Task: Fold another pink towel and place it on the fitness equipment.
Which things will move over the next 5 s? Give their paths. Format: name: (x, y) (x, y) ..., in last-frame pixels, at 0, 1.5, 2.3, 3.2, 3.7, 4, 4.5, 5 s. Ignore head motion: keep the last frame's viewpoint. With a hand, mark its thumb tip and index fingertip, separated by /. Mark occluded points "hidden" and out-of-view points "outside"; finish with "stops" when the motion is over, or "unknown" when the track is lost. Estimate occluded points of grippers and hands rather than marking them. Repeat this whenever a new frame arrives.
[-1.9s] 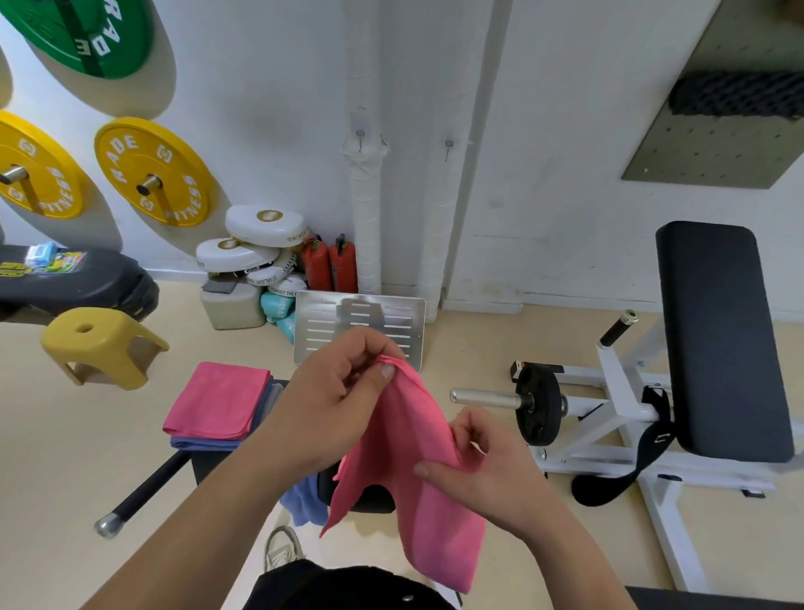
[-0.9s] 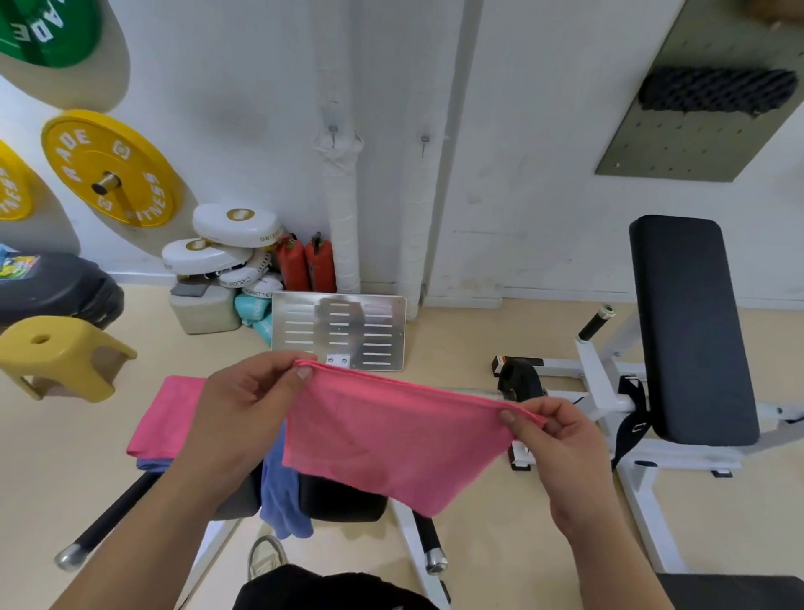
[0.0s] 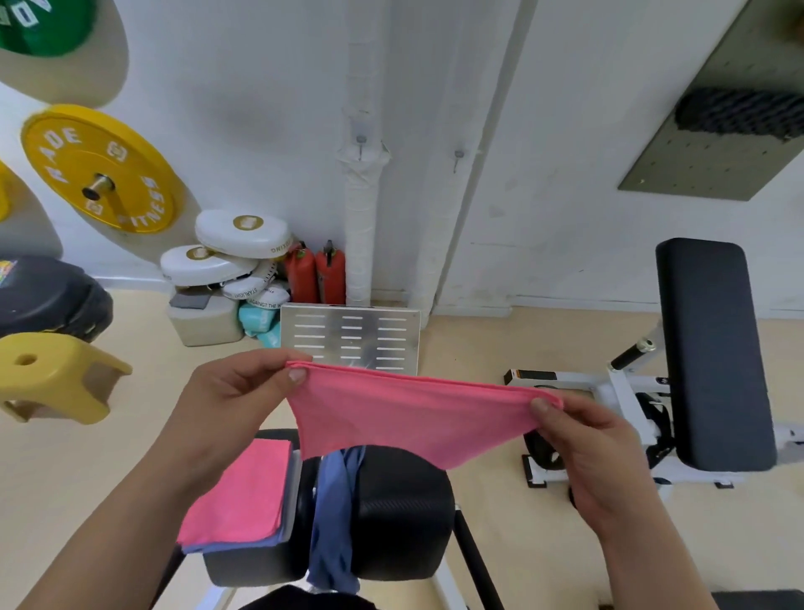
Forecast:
pink towel: (408, 415) (393, 437) (409, 447) (407, 449) (354, 479) (314, 485) (284, 479) (261, 493)
left hand: (298, 371)/(308, 357) (392, 398)/(403, 377) (403, 438)/(415, 392) (322, 397)/(328, 413) (341, 435)/(360, 440) (316, 457)/(327, 435) (263, 477)/(287, 451) (212, 482)/(208, 447)
right hand: (534, 410)/(537, 401) (401, 395)/(387, 393) (423, 374)/(426, 383) (507, 399)/(500, 416) (346, 430)/(343, 440) (312, 439)/(307, 453) (282, 447)/(274, 464) (272, 442)/(268, 448)

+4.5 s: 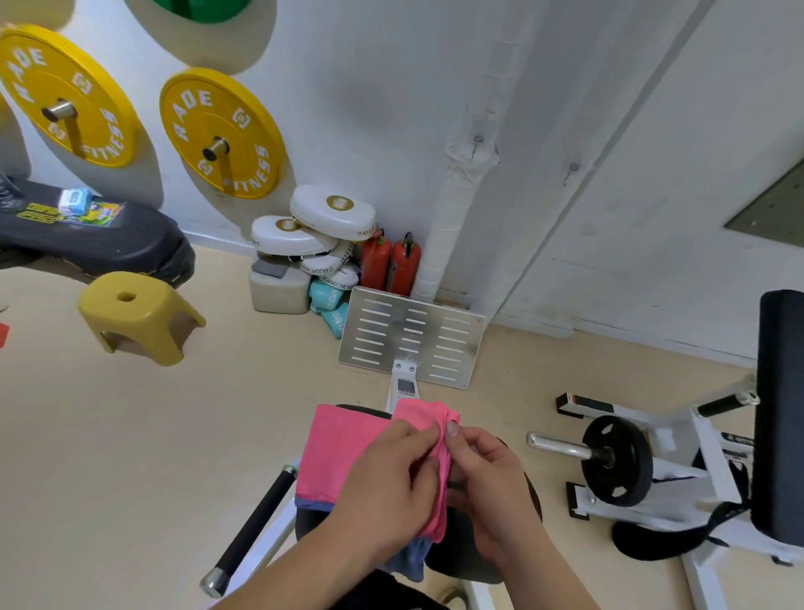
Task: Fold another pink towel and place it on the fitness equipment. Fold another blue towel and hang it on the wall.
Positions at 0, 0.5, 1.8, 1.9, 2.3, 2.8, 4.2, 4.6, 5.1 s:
pink towel: (435, 459) (398, 467) (354, 451) (356, 449) (340, 453) stops
blue towel: (410, 560) (410, 560) (414, 503) (416, 504) (417, 502) (461, 487) outside outside outside
left hand: (436, 455)/(456, 434) (367, 448)/(362, 413) (341, 486)/(346, 453) (343, 479)/(349, 454) (388, 487)/(398, 481) (460, 524)/(468, 514) outside outside outside
right hand: (445, 428)/(433, 444) (423, 421)/(408, 426) (425, 446)/(428, 463) (433, 454)/(438, 459) (417, 478)/(428, 470) (490, 513)/(487, 515) outside outside outside

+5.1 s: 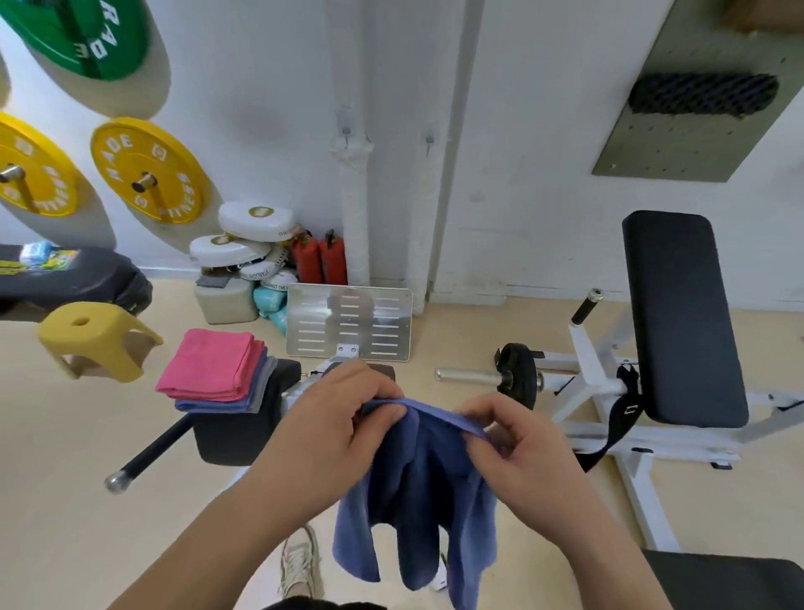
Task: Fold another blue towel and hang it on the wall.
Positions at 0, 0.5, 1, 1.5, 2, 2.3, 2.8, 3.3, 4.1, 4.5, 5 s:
blue towel: (417, 484) (396, 419) (429, 512) (462, 474) (463, 478) (472, 498) (449, 490) (439, 480) (433, 465) (423, 426) (438, 414)
left hand: (392, 405)/(399, 410) (280, 368)/(289, 365) (420, 441)/(443, 426) (375, 413)/(378, 402) (437, 393)/(428, 415) (454, 430)/(474, 420) (456, 423)/(484, 422) (434, 419)/(459, 414) (371, 363)/(396, 365) (334, 350)/(354, 350) (329, 349)/(345, 349)
right hand: (473, 441)/(451, 435) (525, 437)/(508, 444) (448, 442)/(426, 440) (543, 413)/(531, 418) (494, 421)/(477, 430) (485, 431)/(473, 426) (470, 434)/(449, 429) (471, 452)/(442, 430) (473, 479)/(500, 457) (525, 454)/(545, 462) (558, 375)/(548, 385)

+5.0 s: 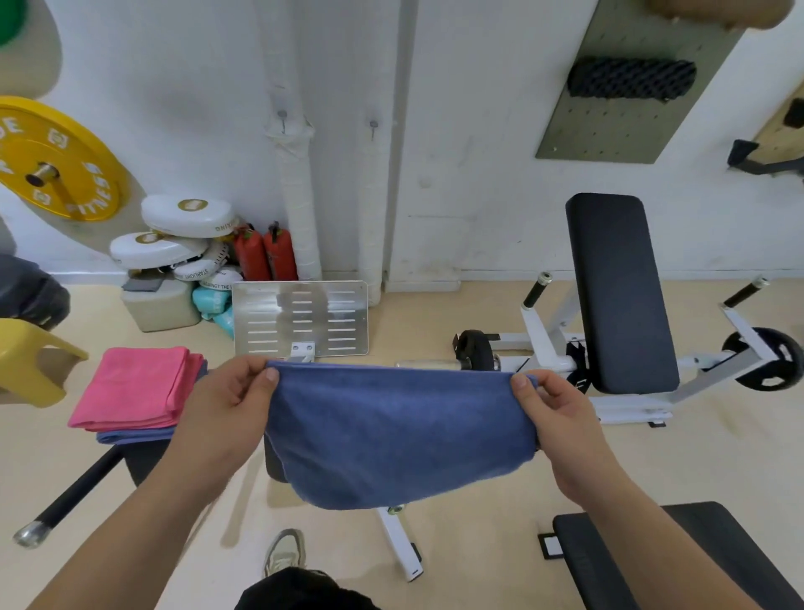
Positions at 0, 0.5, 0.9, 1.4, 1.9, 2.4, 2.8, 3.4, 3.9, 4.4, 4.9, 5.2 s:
blue towel: (396, 430) (317, 360) (258, 276) (238, 245) (221, 255) (282, 293) (333, 301) (330, 312) (302, 334) (260, 350) (240, 392) (244, 444)
left hand: (270, 370)/(288, 368) (294, 324)/(310, 319) (261, 280)/(271, 270) (213, 231)/(213, 221) (233, 224)/(251, 209) (271, 305)/(285, 276) (271, 330)/(276, 327) (271, 355)/(268, 354) (232, 324)/(227, 323) (269, 321)/(261, 321) (237, 357)/(250, 343) (223, 462)/(245, 407)
right hand: (516, 375)/(507, 387) (344, 322)/(336, 343) (260, 271)/(246, 280) (260, 255)/(296, 230) (243, 257)/(246, 211) (299, 232)/(316, 249) (398, 233)/(405, 266) (399, 245)/(392, 259) (395, 284)/(389, 287) (282, 323)/(276, 320) (262, 362)/(261, 360) (260, 424)/(267, 419)

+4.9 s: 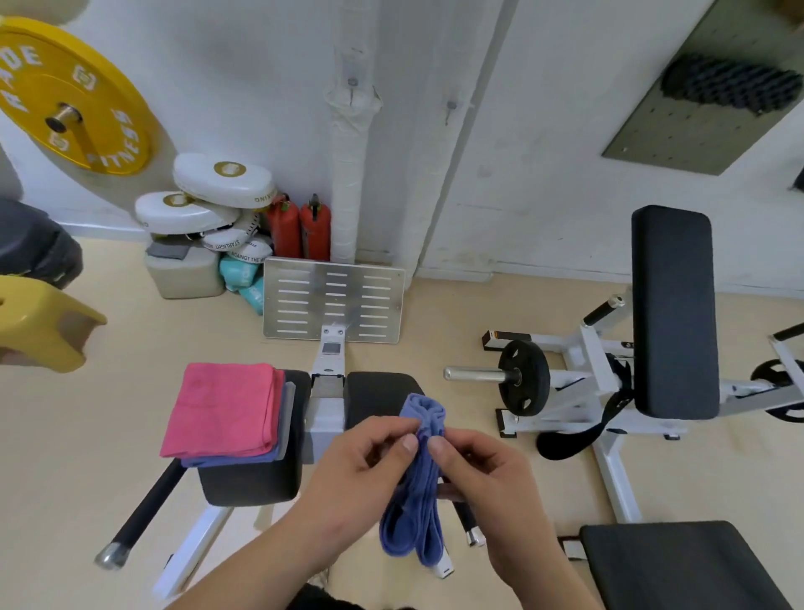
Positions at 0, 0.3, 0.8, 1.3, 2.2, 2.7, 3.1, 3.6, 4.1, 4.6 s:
blue towel: (417, 484) (430, 547) outside outside outside outside outside outside outside outside
left hand: (407, 439)/(423, 425) (411, 573)/(440, 516) outside outside outside outside outside outside outside outside
right hand: (434, 446)/(428, 440) (445, 527)/(447, 518) outside outside outside outside outside outside outside outside

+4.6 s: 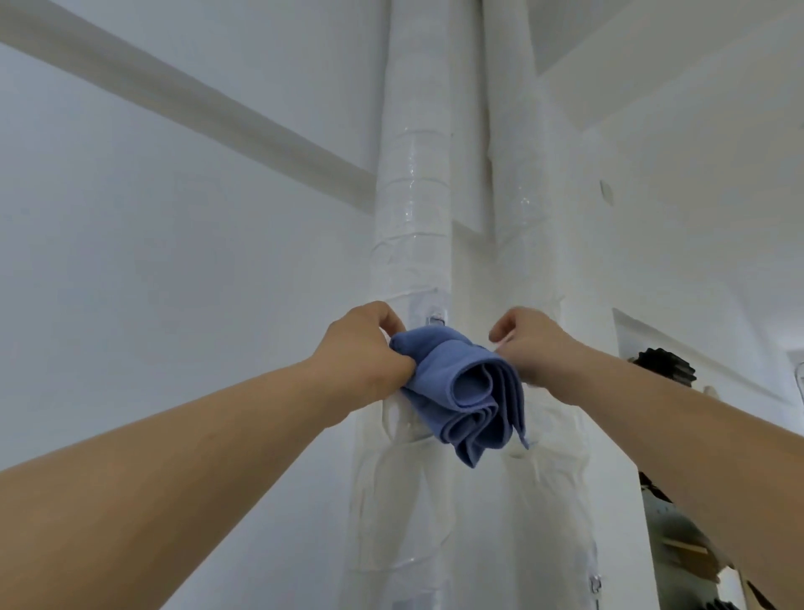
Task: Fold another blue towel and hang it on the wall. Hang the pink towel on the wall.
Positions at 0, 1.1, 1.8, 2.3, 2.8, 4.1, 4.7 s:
blue towel: (461, 390) (465, 409) (464, 408) (478, 404) (452, 406) hidden hidden
left hand: (403, 366)/(402, 341) (448, 398)/(444, 369) (433, 426)/(442, 377) (444, 374)/(447, 340) (377, 402)/(379, 390) unknown
right hand: (482, 360)/(490, 347) (452, 395)/(441, 356) (457, 405)/(447, 359) (476, 366)/(444, 351) (505, 353)/(493, 342) unknown

